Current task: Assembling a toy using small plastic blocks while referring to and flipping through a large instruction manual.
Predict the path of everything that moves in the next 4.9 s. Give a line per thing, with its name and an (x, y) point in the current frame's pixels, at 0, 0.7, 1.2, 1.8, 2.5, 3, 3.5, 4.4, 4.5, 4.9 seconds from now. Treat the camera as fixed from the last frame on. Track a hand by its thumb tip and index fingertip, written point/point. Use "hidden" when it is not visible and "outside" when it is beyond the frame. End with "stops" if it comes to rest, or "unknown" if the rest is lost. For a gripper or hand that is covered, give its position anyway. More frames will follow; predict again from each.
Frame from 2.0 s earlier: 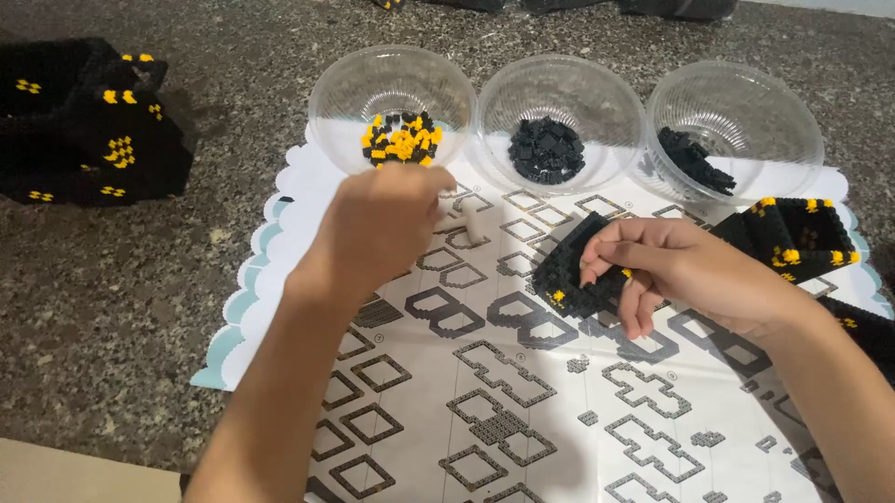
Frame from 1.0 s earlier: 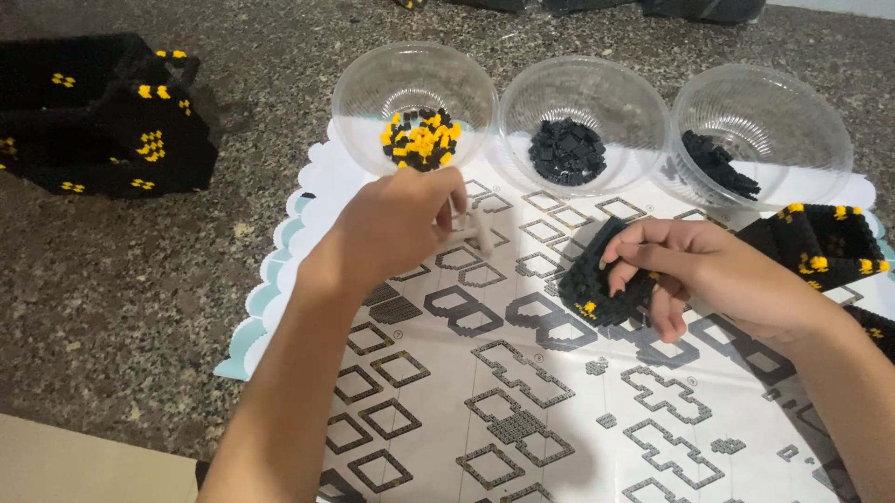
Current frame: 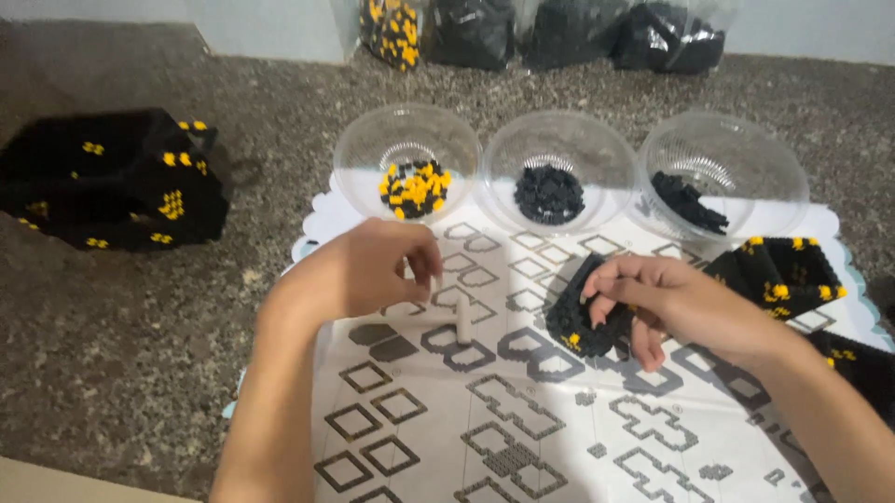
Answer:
partly built black block section with yellow dots: (585, 307) (584, 309) (590, 307) (589, 305) (569, 292) (571, 276) (568, 280) (575, 285) stops
tiny black plastic block: hidden hidden (561, 194) (594, 210) (562, 297) (555, 277) (556, 274) hidden hidden hidden
left hand: (421, 294)/(430, 289) (558, 179)/(553, 200) (522, 182)/(558, 196) (598, 187)/(599, 211) (550, 296)/(561, 287) (556, 285)/(560, 272) (544, 276)/(552, 268) (548, 299)/(558, 291) (545, 298)/(556, 293) (544, 301)/(550, 306)
right hand: (602, 286)/(587, 304) (602, 290)/(584, 300) (599, 284)/(592, 304) (606, 284)/(588, 303) (586, 329)/(563, 272) (565, 321)/(569, 266) (558, 330)/(568, 292) (556, 326)/(575, 287) stops

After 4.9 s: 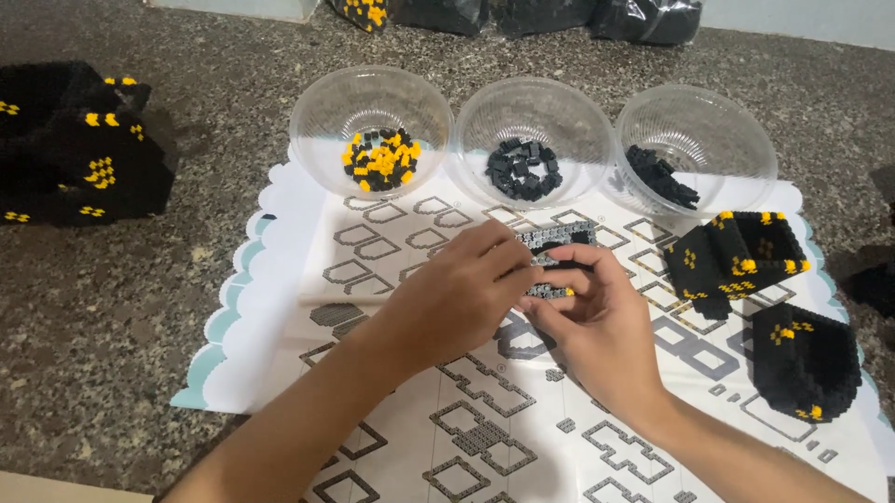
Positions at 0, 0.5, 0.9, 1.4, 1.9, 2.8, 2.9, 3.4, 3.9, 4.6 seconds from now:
left hand: (517, 279)/(523, 284) (525, 281)/(531, 277) (527, 286)/(524, 285) (525, 284)/(525, 279) (525, 281)/(509, 292) (530, 284)/(513, 290) (528, 284)/(510, 294) (524, 278)/(507, 295) (519, 286)/(510, 290) (526, 280)/(535, 271)

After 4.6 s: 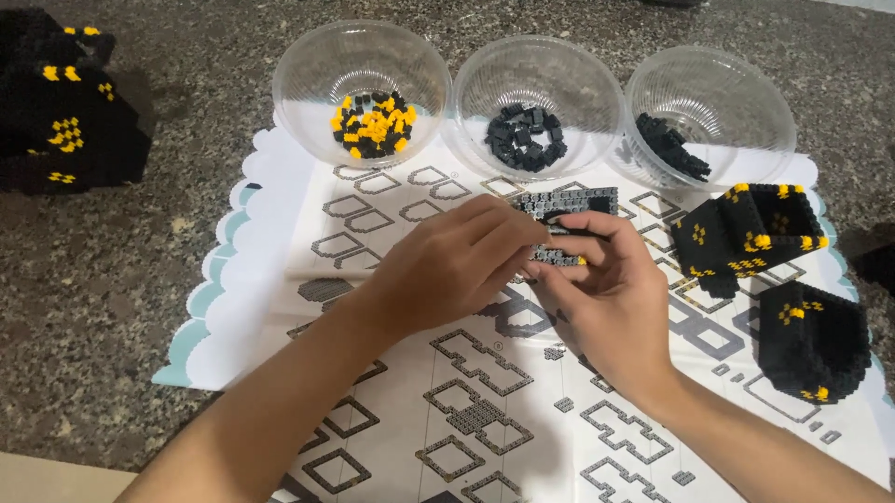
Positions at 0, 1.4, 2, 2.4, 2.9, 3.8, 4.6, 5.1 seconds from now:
left hand: (534, 252)/(543, 243) (523, 247)/(524, 259) (518, 248)/(516, 262) (513, 248)/(513, 264) (527, 255)/(517, 262) (505, 240)/(509, 257) (501, 246)/(509, 264) (514, 243)/(519, 244)
right hand: (535, 268)/(563, 227) (535, 270)/(558, 227) (537, 271)/(559, 230) (536, 271)/(557, 230) (538, 272)/(557, 231) (537, 274)/(554, 232) (531, 275)/(550, 235) (517, 277)/(540, 234)

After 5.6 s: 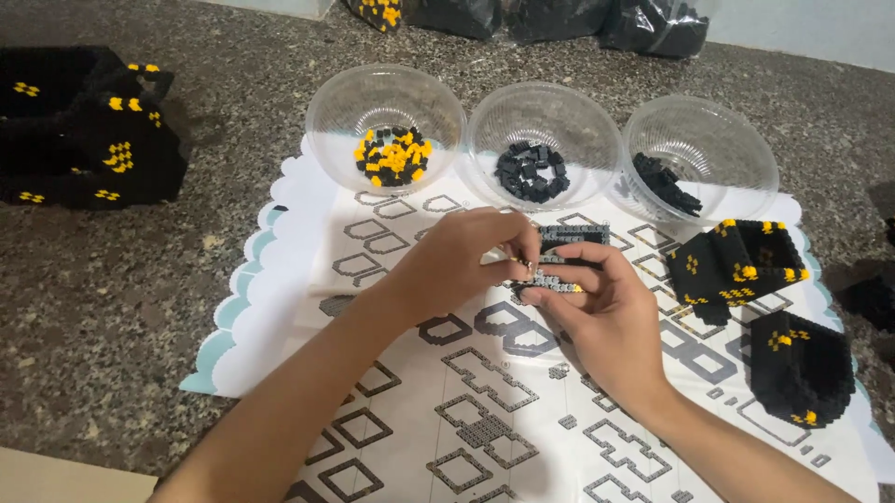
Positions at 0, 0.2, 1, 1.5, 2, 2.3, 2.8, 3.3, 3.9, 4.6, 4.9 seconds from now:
partly built black block section with yellow dots: (562, 260) (564, 255) (572, 245) (571, 242) (576, 238) (574, 238) (573, 238) (574, 237) (577, 248) (563, 254) (560, 261)
left hand: (530, 269)/(530, 260) (531, 268)/(537, 215) (536, 250)/(536, 209) (535, 250)/(532, 209) (535, 251)/(536, 207) (536, 250)/(533, 207) (536, 249)/(531, 206) (539, 253)/(536, 208) (534, 251)/(540, 208) (538, 246)/(532, 209) (551, 246)/(548, 212)
right hand: (535, 298)/(557, 257) (538, 292)/(567, 249) (549, 293)/(561, 263) (545, 278)/(552, 251) (545, 280)/(555, 255) (547, 281)/(556, 254) (548, 277)/(556, 252) (549, 278)/(558, 255) (544, 284)/(548, 264) (555, 281)/(559, 259) (563, 277)/(582, 267)

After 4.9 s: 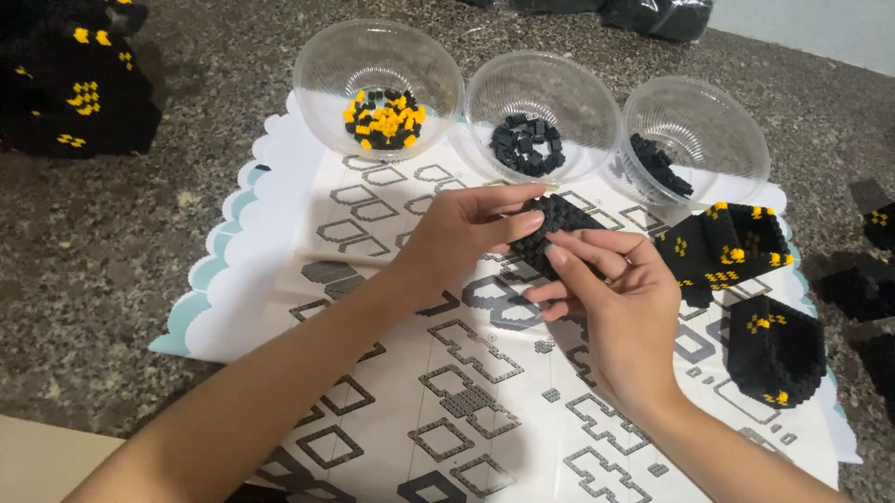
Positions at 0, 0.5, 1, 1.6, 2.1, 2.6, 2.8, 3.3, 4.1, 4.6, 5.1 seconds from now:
small white plastic hammer tool: (347, 258) (347, 258) (347, 258) (347, 258) (411, 264) (508, 246) (532, 241) (524, 247) (531, 235) (528, 247) (545, 224)
partly built black block section with yellow dots: (554, 233) (560, 236) (558, 238) (559, 230) (549, 246) (552, 249) stops
left hand: (547, 217)/(544, 184) (543, 227)/(543, 190) (543, 234)/(541, 195) (537, 220)/(537, 195) (415, 263)/(409, 218) (486, 248)/(504, 234) (521, 245)/(526, 232) (502, 256)/(507, 236) (486, 266)/(524, 219) (491, 281)/(527, 233) (507, 263)/(546, 207)
right hand: (557, 250)/(576, 242) (555, 248)/(580, 252) (554, 250)/(577, 251) (542, 255)/(572, 234) (554, 280)/(557, 240) (555, 277)/(550, 235) (553, 277)/(549, 235) (557, 277)/(550, 238) stops

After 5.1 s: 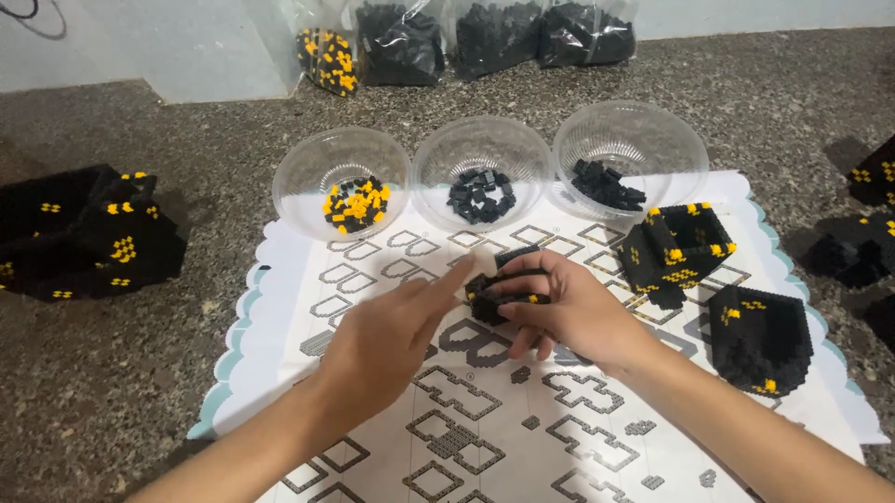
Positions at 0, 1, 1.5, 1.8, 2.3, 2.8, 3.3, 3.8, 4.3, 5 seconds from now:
small white plastic hammer tool: (471, 271) (472, 278) (485, 275) (470, 269) (463, 280) (458, 280) (455, 280) (453, 278) (452, 279) (446, 280)
partly built black block section with yellow dots: (503, 288) (509, 289) (510, 287) (506, 291) (494, 317) (490, 316) (481, 322) (491, 317) (490, 317) (486, 325)
left hand: (448, 310)/(468, 257) (444, 318)/(467, 266) (449, 313)/(484, 260) (456, 297)/(469, 258) (482, 304)/(473, 271) (485, 309)/(473, 268) (477, 302)/(469, 270) (472, 299)/(473, 270) stops
right hand: (503, 311)/(501, 281) (505, 315)/(507, 282) (507, 312)/(516, 274) (509, 320)/(513, 275) (498, 345)/(490, 299) (501, 342)/(491, 305) (487, 337)/(489, 320) (497, 338)/(511, 315) (494, 337)/(502, 314) (490, 337)/(481, 323)

